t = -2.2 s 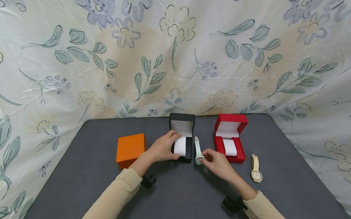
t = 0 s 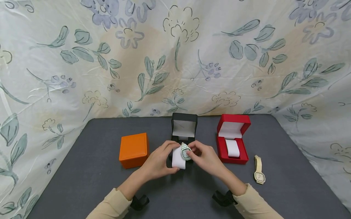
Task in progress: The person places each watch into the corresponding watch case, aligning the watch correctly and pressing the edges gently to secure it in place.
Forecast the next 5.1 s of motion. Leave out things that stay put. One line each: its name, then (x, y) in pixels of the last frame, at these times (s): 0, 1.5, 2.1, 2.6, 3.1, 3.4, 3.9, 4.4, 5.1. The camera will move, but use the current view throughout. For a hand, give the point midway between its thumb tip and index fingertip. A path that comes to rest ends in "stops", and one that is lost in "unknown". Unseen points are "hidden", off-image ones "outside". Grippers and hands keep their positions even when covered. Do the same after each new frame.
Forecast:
right hand: (188, 152) (190, 158) (191, 159) (191, 161) (190, 161) (190, 161) (189, 161) (187, 157) (188, 151)

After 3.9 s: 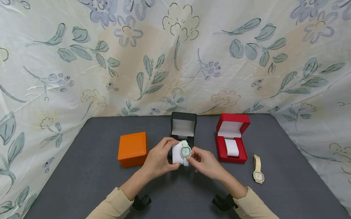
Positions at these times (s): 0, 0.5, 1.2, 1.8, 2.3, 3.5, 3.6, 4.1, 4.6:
right hand: (189, 161) (187, 157) (187, 151) (187, 153) (185, 156) (188, 157) stops

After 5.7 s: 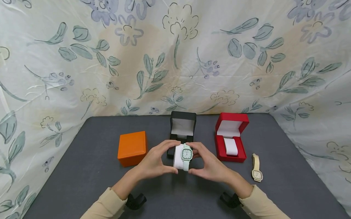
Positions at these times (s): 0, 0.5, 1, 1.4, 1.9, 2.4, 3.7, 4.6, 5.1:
mint green watch: (186, 155) (187, 154) (187, 152) (188, 151) (187, 153) (187, 152) (188, 153) (183, 145) (182, 141)
white watch cushion: (179, 157) (179, 157) (179, 154) (180, 153) (183, 155) (184, 155) (185, 153) (182, 147) (181, 143)
left hand: (181, 159) (180, 157) (180, 155) (182, 155) (185, 156) (185, 155) (185, 154) (182, 147) (181, 143)
right hand: (189, 158) (189, 158) (188, 156) (189, 155) (188, 156) (188, 155) (190, 154) (186, 147) (185, 143)

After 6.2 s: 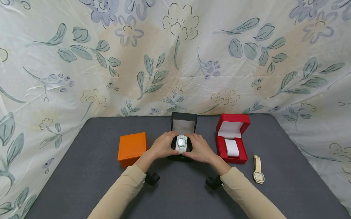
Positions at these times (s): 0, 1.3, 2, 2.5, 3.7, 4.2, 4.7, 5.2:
left hand: (181, 144) (181, 145) (179, 141) (172, 131) (172, 112) (175, 113) (176, 118) (176, 121)
right hand: (185, 145) (185, 145) (190, 140) (197, 132) (194, 114) (194, 116) (194, 121) (192, 125)

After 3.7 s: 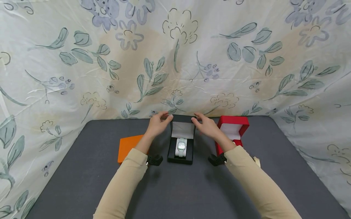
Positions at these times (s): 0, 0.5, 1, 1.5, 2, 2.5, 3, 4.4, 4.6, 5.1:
black watch box: (182, 139) (182, 139) (182, 141) (182, 141) (182, 143) (181, 145) stops
left hand: (171, 114) (175, 116) (175, 120) (176, 123) (175, 127) (175, 132) (175, 140) (174, 153) stops
right hand: (194, 116) (193, 118) (193, 123) (192, 127) (191, 131) (191, 135) (191, 142) (191, 153) stops

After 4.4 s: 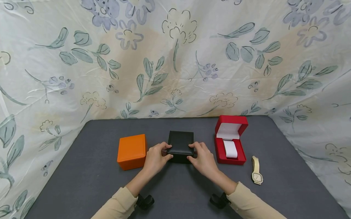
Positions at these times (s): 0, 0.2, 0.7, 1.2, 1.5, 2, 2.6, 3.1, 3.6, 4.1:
left hand: (174, 152) (174, 152) (174, 152) (173, 151) (177, 148) (195, 148) (217, 150) (229, 152) (231, 148) (232, 149)
right hand: (190, 152) (190, 152) (190, 152) (194, 150) (200, 146) (216, 144) (238, 148) (250, 155) (259, 165) (260, 176)

